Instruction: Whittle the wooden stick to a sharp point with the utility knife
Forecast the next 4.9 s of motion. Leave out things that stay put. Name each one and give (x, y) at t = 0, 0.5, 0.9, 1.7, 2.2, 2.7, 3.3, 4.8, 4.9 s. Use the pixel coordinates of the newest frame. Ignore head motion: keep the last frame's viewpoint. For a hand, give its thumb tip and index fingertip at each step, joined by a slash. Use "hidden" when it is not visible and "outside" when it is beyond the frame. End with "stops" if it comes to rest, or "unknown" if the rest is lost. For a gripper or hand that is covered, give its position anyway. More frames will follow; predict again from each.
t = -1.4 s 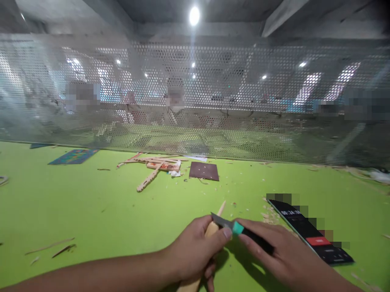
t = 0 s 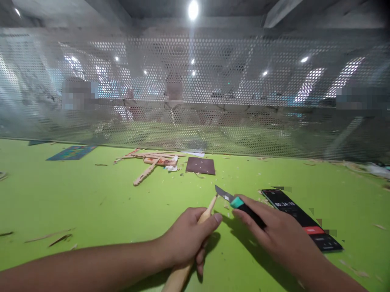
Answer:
black and teal utility knife: (241, 205) (234, 221) (231, 220) (233, 224) (242, 208) (236, 219) (240, 209) (233, 224) (233, 222)
left hand: (224, 214)/(216, 231) (231, 224)/(219, 229) (227, 219)/(220, 232) (228, 221)/(222, 228) (218, 217)/(221, 221) (219, 218)/(217, 224) (226, 218)/(217, 227) (230, 223)/(217, 246) (228, 220)/(216, 247)
right hand: (238, 216)/(231, 200) (233, 227)/(224, 224) (231, 228)/(224, 213) (232, 229)/(223, 219) (238, 214)/(231, 205) (234, 225)/(226, 221) (237, 218)/(229, 204) (232, 232)/(221, 220) (231, 231)/(222, 215)

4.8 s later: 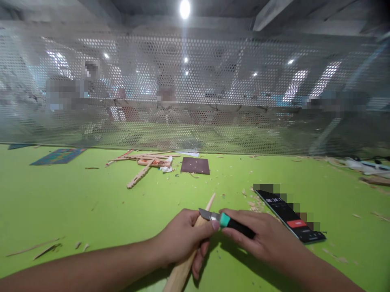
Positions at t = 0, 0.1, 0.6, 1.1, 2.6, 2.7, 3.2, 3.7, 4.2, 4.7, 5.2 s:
black and teal utility knife: (227, 221) (227, 220) (235, 205) (231, 211) (228, 224) (227, 227) (225, 226) (227, 218) (225, 218) (227, 215) (290, 190)
left hand: (224, 221)/(212, 245) (222, 219)/(211, 246) (218, 214)/(209, 226) (213, 214)/(210, 221) (224, 228)/(213, 224) (226, 232)/(214, 226) (224, 226)/(212, 237) (221, 222)/(215, 225) (222, 220)/(211, 232) (226, 230)/(211, 228) (220, 225)/(209, 229)
right hand: (226, 230)/(216, 219) (226, 228)/(217, 214) (232, 212)/(226, 200) (232, 217)/(222, 210) (227, 232)/(221, 234) (227, 237)/(221, 237) (223, 235)/(212, 221) (226, 226)/(215, 217) (224, 227)/(215, 215) (226, 224)/(217, 215) (271, 180)/(282, 200)

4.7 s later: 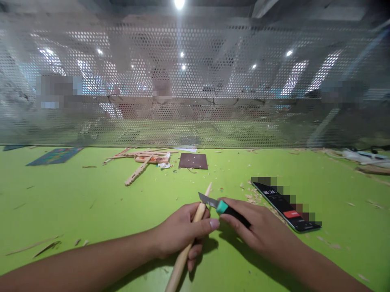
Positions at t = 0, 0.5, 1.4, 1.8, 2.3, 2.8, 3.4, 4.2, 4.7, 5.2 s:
black and teal utility knife: (225, 208) (287, 182) (244, 191) (235, 204) (226, 218) (259, 177) (226, 213) (224, 218) (232, 205) (224, 214)
left hand: (223, 222)/(209, 221) (217, 218)/(207, 223) (219, 214)/(207, 221) (225, 213)/(211, 219) (231, 222)/(217, 231) (221, 213)/(205, 224) (228, 218)/(215, 226) (230, 223)/(216, 233) (229, 224)/(213, 226) (229, 220)/(214, 234)
right hand: (224, 217)/(215, 209) (269, 173)/(279, 192) (237, 194)/(240, 196) (228, 208)/(229, 211) (219, 229)/(224, 231) (250, 179)/(252, 185) (219, 223)/(221, 226) (216, 230)/(221, 231) (226, 211)/(224, 206) (219, 223)/(219, 223)

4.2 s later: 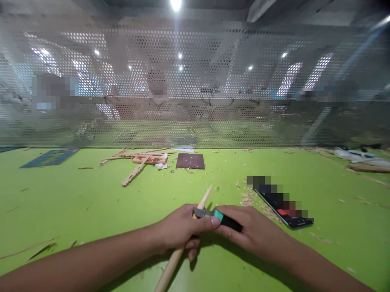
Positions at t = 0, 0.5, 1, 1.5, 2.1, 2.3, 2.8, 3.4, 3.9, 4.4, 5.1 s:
black and teal utility knife: (221, 217) (228, 203) (220, 213) (229, 201) (224, 205) (221, 215) (222, 212) (272, 187) (252, 180) (232, 199) (222, 218)
black smartphone with timer: (279, 203) (279, 203) (279, 203) (279, 203) (279, 203) (279, 203) (279, 203) (317, 206) (225, 196) stops
left hand: (226, 221)/(212, 231) (225, 222)/(210, 225) (225, 218)/(210, 232) (220, 213)/(205, 224) (220, 212)/(210, 222) (225, 220)/(214, 228) (224, 217)/(212, 223) (216, 213)/(204, 226) (217, 211)/(205, 219) (218, 214)/(209, 215) (225, 225)/(216, 228)
right hand: (212, 228)/(218, 230) (222, 210)/(221, 205) (215, 222)/(216, 222) (224, 207)/(221, 198) (219, 212)/(217, 204) (216, 223)/(215, 222) (216, 220)/(214, 219) (256, 187)/(272, 196) (239, 182)/(245, 191) (225, 203)/(220, 200) (220, 227)/(215, 226)

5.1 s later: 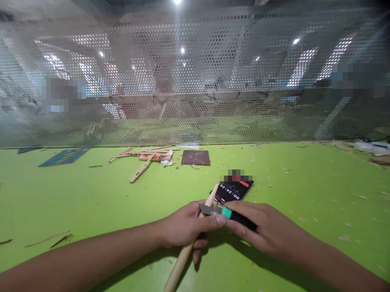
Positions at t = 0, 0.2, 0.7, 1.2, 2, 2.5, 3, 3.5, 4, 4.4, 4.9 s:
black and teal utility knife: (229, 213) (228, 214) (238, 194) (230, 216) (236, 198) (230, 214) (239, 194) (229, 212) (229, 209) (233, 204) (227, 209)
left hand: (232, 220)/(223, 223) (230, 217)/(218, 227) (220, 208)/(215, 211) (229, 219)/(222, 212) (225, 211)/(218, 212) (228, 215)/(219, 216) (221, 204)/(217, 210) (224, 210)/(216, 216) (222, 204)/(216, 217) (222, 207)/(217, 217) (221, 202)/(212, 218)
right hand: (226, 222)/(222, 222) (226, 223)/(220, 221) (237, 201)/(232, 192) (228, 226)/(220, 221) (235, 205)/(229, 196) (227, 224)/(219, 216) (236, 202)/(233, 192) (226, 221)/(220, 210) (226, 217)/(221, 206) (231, 211)/(226, 203) (226, 216)/(220, 206)

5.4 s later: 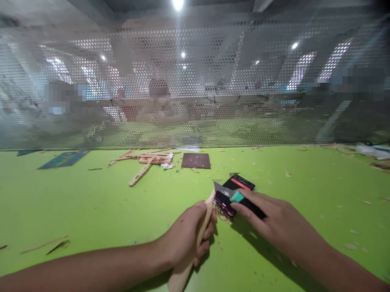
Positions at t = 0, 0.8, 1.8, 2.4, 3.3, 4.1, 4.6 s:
black and teal utility knife: (239, 199) (232, 217) (238, 205) (238, 203) (234, 220) (241, 203) (235, 221)
left hand: (207, 202)/(214, 223) (226, 216)/(217, 228) (219, 209)/(213, 217) (224, 213)/(217, 222) (230, 221)/(217, 224) (224, 211)/(218, 223) (232, 223)/(223, 225)
right hand: (238, 205)/(233, 196) (230, 225)/(221, 216) (233, 212)/(227, 206) (235, 213)/(230, 200) (232, 231)/(222, 219) (237, 214)/(230, 201) (234, 231)/(224, 219)

